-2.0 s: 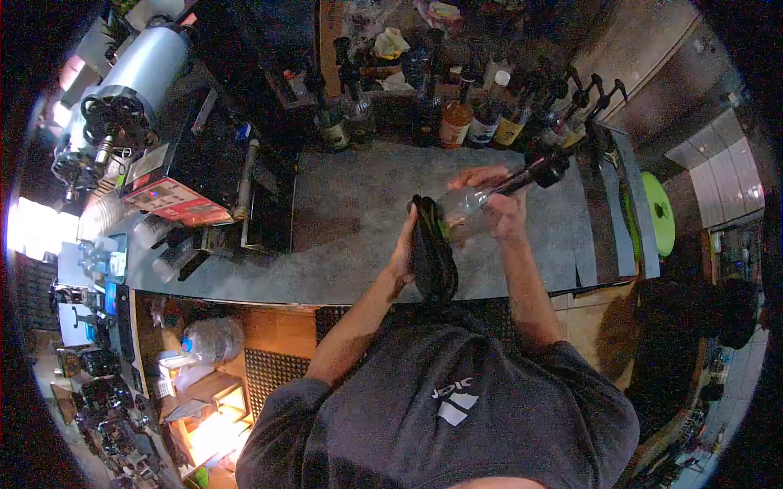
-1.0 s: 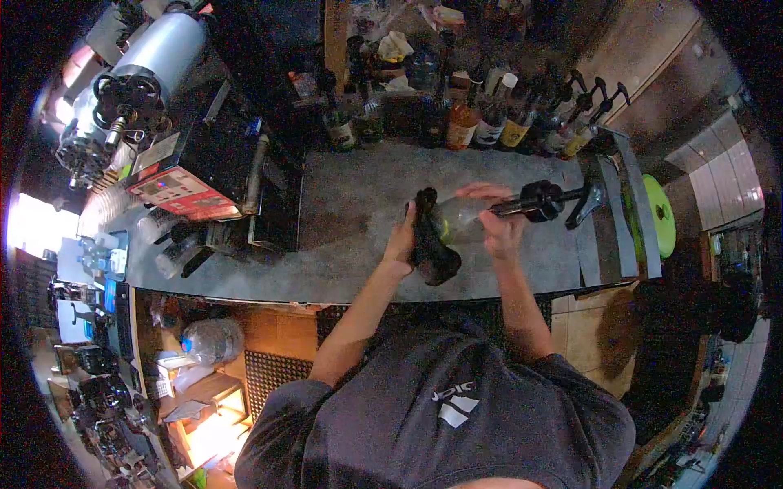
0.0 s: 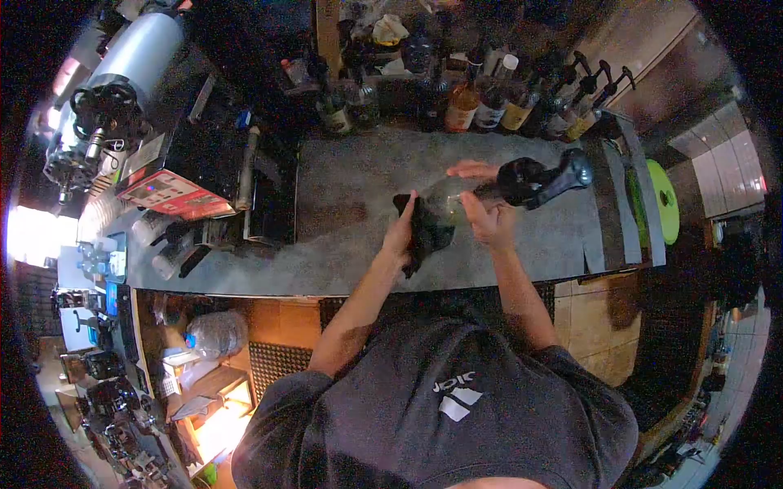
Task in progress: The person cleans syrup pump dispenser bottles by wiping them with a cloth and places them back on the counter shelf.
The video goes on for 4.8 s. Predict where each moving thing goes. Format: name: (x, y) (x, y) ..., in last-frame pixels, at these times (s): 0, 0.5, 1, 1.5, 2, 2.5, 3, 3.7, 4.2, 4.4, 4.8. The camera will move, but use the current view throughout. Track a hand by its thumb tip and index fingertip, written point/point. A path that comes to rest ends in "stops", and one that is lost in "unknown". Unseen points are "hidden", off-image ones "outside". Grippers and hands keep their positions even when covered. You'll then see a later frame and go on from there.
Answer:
clear pump bottle: (475, 196) (473, 171) (422, 140) (427, 119) (422, 129) (404, 120) (402, 113) (402, 103) (400, 98) stops
dark cleaning cloth: (425, 230) (429, 227) (392, 214) (364, 207) stops
left hand: (410, 195)/(430, 204) (396, 176)/(441, 189) (387, 179)/(388, 193) (362, 182)/(352, 209) (357, 185)/(352, 211) (355, 184)/(348, 214) (356, 184)/(348, 214) (359, 185)/(353, 197) (358, 181)/(351, 212) stops
right hand: (460, 193)/(463, 178) (460, 169)/(456, 154) (409, 159)/(412, 146) (405, 131)/(438, 102) (416, 156)/(449, 135) (402, 157)/(422, 140) (394, 171)/(412, 144) (385, 170)/(400, 141) (382, 166)/(395, 135) (381, 165)/(392, 135) unknown

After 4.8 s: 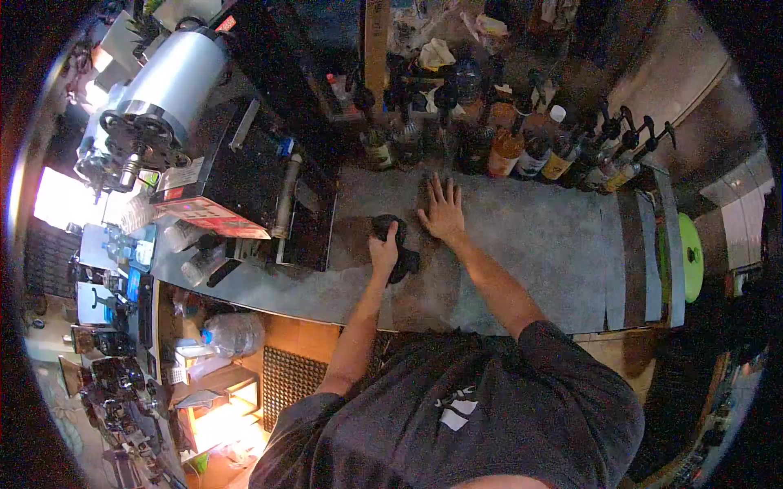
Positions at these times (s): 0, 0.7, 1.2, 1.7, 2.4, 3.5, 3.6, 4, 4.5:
dark cleaning cloth: (396, 247) (394, 246) (394, 248) (408, 270) (561, 294) (577, 302) (561, 298) (590, 259) (616, 215)
clear labeled pump bottle with greenish syrup: (405, 134) (405, 134) (397, 145) (494, 239) (532, 241) (532, 241) (532, 241) (522, 235) (525, 232)
left hand: (396, 225)/(386, 249) (393, 223)/(389, 242) (395, 223)/(386, 241) (410, 253)/(401, 248) (558, 294)/(559, 284) (578, 281)/(574, 264) (559, 279)/(552, 265) (502, 199)/(512, 186) (511, 213)/(512, 200)

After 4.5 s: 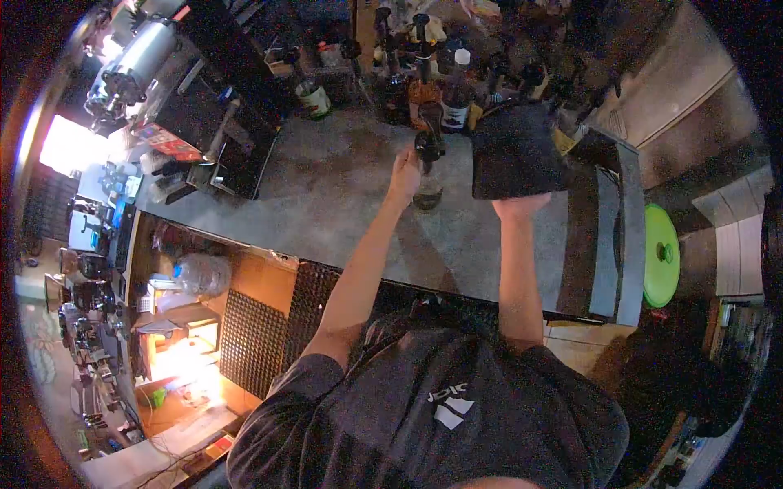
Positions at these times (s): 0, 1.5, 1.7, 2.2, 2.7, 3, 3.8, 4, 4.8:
dark cleaning cloth: (516, 152) (498, 184) (519, 185) (528, 217) (514, 208) (504, 194) (473, 211) (480, 205) (477, 204)
clear labeled pump bottle with greenish syrup: (427, 175) (464, 197) (464, 197) (464, 197) (464, 197) (456, 191) (465, 188) stops
left hand: (415, 155)/(420, 144) outside/(324, 458) outside/(309, 429) (366, 438)/(415, 363) (391, 137)/(401, 134) (432, 145)/(450, 129) (451, 170)/(451, 161) (435, 184)/(441, 178) (453, 143)/(465, 131)
right hand: (550, 169)/(530, 136) (515, 184)/(499, 166) (550, 197)/(534, 175) (506, 217)/(508, 199) (496, 204)/(502, 189) (490, 178)/(489, 166) (454, 195)/(460, 187) (467, 190)/(472, 179) (468, 187)/(473, 176)

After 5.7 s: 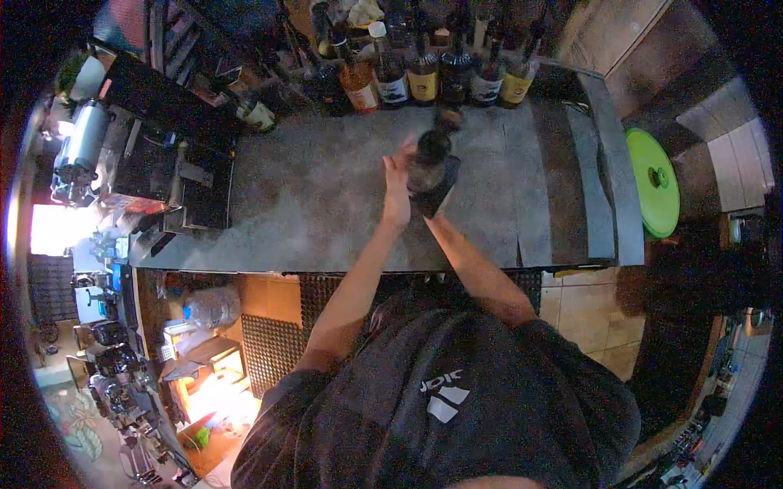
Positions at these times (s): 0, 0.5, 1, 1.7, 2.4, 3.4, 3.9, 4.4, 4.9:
dark cleaning cloth: (438, 188) (454, 169) (454, 186) (450, 172) (454, 163) (449, 177) (440, 168) (443, 175) (441, 198)
clear labeled pump bottle with greenish syrup: (428, 166) (423, 172) (430, 172) (428, 165) (424, 162) (425, 164) (412, 171) (417, 166) (399, 183)
left hand: (386, 156)/(409, 141) (384, 179)/(402, 162) (395, 138)/(419, 121) (396, 149)/(414, 133) (465, 235)/(472, 212) (367, 178)/(373, 176) (400, 149)/(419, 123) (436, 180)/(417, 146) (428, 192)/(420, 156)
right hand: (419, 169)/(427, 156) (446, 157)/(433, 141) (449, 162)/(442, 148) (456, 160)/(445, 149) (435, 163)/(436, 155) (458, 163)/(441, 149) (446, 161)/(433, 154) (451, 172)/(436, 165) (443, 169)/(417, 158)

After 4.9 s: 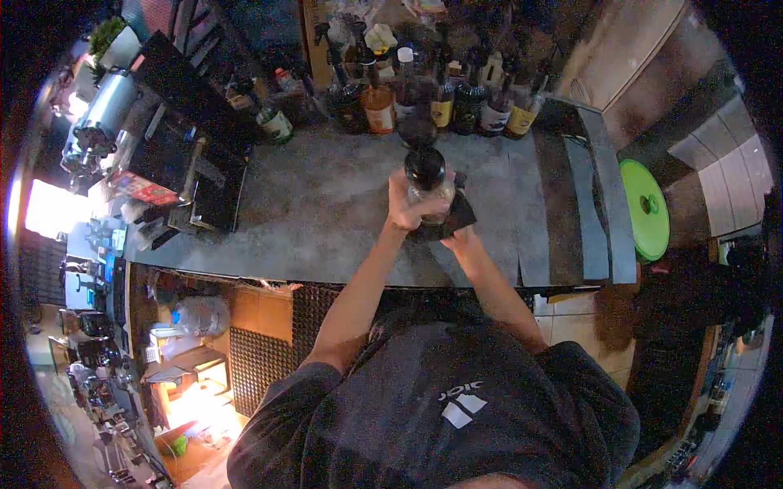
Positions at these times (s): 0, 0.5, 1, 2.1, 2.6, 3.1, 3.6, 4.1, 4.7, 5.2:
dark cleaning cloth: (454, 214) (433, 243) (453, 226) (438, 236) (453, 221) (507, 207) (499, 188) (449, 212) (450, 204) (452, 193)
clear labeled pump bottle with greenish syrup: (427, 191) (450, 199) (435, 197) (435, 195) (427, 201) (404, 181) (417, 190) (428, 196) (433, 193) (432, 182)
left hand: (449, 204)/(443, 171) (470, 226)/(469, 181) (450, 217)/(443, 170) (450, 210)/(447, 179) (440, 216)/(435, 185) (422, 183)/(407, 169) (412, 205)/(402, 183) (397, 174)/(412, 164) (411, 181)/(420, 172) (417, 176)/(415, 167)
right hand: (457, 187)/(434, 176) (461, 189)/(444, 182) (465, 188)/(441, 177) (454, 191)/(434, 192) (461, 193)/(449, 195) (537, 195)/(519, 180) (536, 179)/(508, 159) (454, 200)/(437, 189) (453, 194)/(444, 181) (457, 185)/(441, 174)

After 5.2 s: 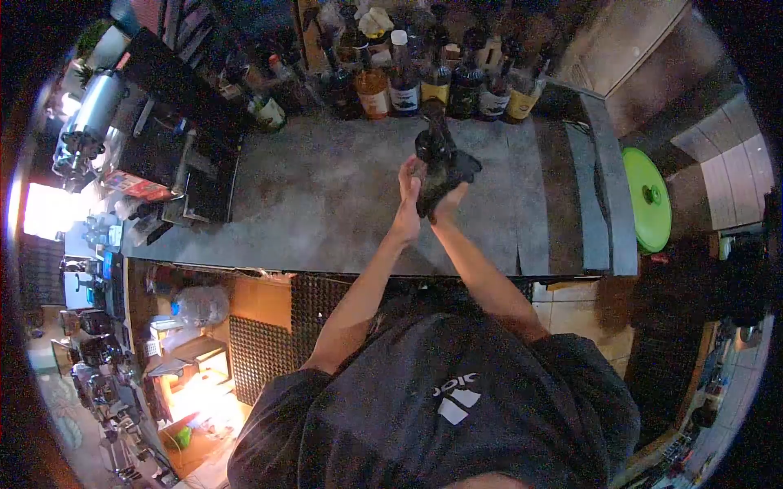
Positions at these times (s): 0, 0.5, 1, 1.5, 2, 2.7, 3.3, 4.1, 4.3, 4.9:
dark cleaning cloth: (449, 180) (450, 185) (456, 174) (447, 175) (452, 176) (436, 182) (438, 205) (421, 210) (431, 205) (435, 184)
clear labeled pump bottle with greenish syrup: (428, 169) (428, 172) (428, 170) (425, 166) (420, 172) (411, 178) (419, 188) (410, 186) (404, 182) (386, 171)
left hand: (411, 163)/(410, 154) (403, 169)/(408, 161) (403, 123)/(434, 120) (405, 152)/(409, 143) (382, 153)/(398, 148) (387, 156)/(402, 143) (378, 176)/(399, 171) (372, 150)/(405, 141) (372, 158)/(402, 142) (379, 147)/(403, 118)
right hand: (454, 171)/(437, 159) (460, 176)/(446, 166) (465, 160)/(449, 145) (444, 168)/(437, 152) (466, 163)/(441, 151) (446, 179)/(430, 163) (456, 193)/(441, 179) (442, 200)/(431, 180) (450, 208)/(437, 176) (468, 179)/(444, 153)

